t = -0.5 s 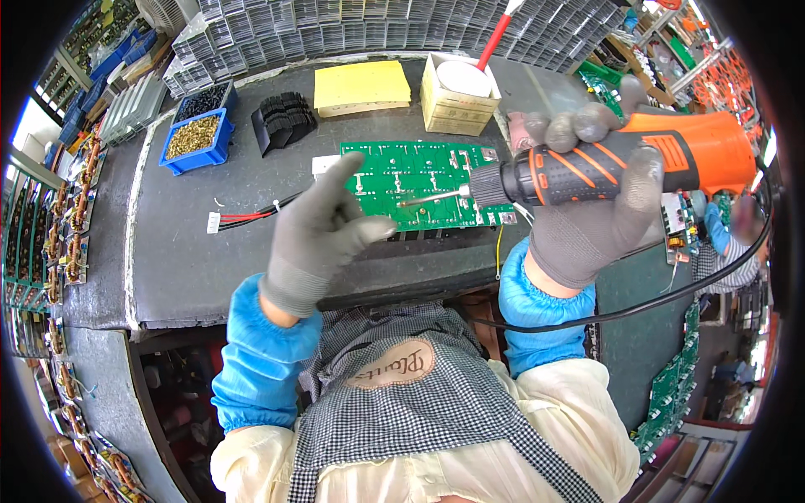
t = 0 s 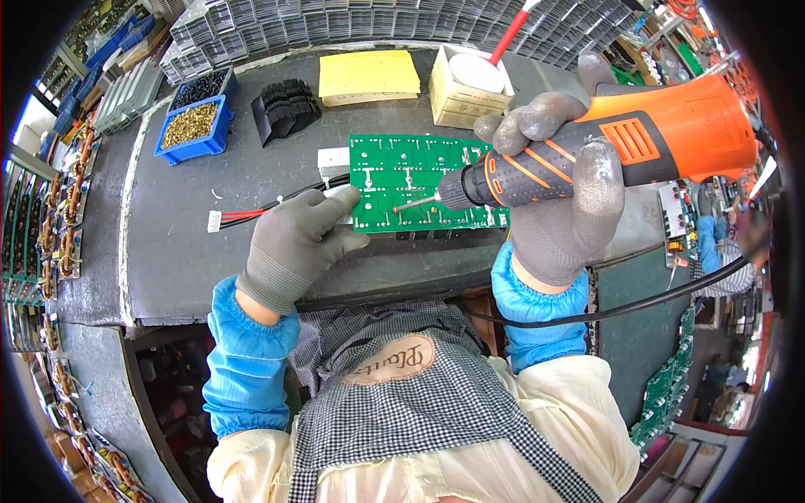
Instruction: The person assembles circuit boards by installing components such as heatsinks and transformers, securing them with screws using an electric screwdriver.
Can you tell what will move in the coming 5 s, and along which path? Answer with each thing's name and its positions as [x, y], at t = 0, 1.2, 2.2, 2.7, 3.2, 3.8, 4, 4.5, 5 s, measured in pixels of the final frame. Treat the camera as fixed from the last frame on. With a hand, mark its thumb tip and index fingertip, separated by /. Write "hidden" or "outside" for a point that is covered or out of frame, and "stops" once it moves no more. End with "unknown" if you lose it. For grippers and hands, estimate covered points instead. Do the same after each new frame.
orange and black electric screwdriver: [585, 153] [585, 138] [667, 235] [649, 212] [557, 211] [551, 199] [549, 199] [608, 136] [574, 73]
small brass screw: hidden hidden [403, 214] [464, 171] [427, 254] [432, 275] [427, 272] [430, 167] [423, 152]
left hand: [358, 243]/[353, 191] [371, 253]/[369, 182] [429, 242]/[433, 217] [283, 148]/[305, 127] [358, 216]/[369, 133] [355, 222]/[362, 135] [351, 224]/[360, 137] [351, 216]/[367, 132] [354, 218]/[365, 135]
right hand: [603, 157]/[572, 59] [716, 187]/outside [713, 285]/[699, 150] [695, 242]/[676, 177] [601, 204]/[571, 179] [591, 183]/[556, 162] [591, 185]/[557, 163] [646, 139]/[619, 86] [554, 57]/[554, 20]

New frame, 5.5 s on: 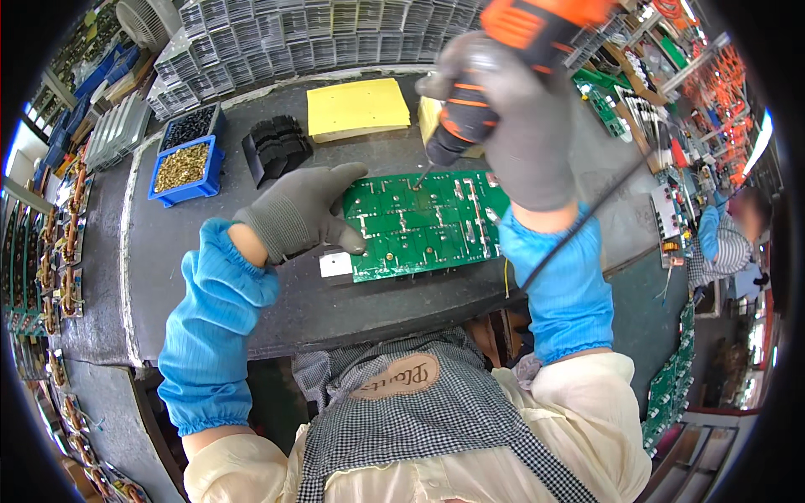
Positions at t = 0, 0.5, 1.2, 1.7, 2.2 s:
orange and black electric screwdriver: [503, 63] [606, 139] [598, 143] [571, 130] [530, 107]
left hand: [351, 255]/[359, 169] [410, 240]/[409, 179] [388, 216]/[386, 200] [384, 219]/[370, 190] [365, 302]/[321, 190]
right hand: [483, 53]/[460, 49] [667, 145]/[627, 50] [648, 145]/[607, 59] [597, 119]/[576, 44] [507, 89]/[511, 49]

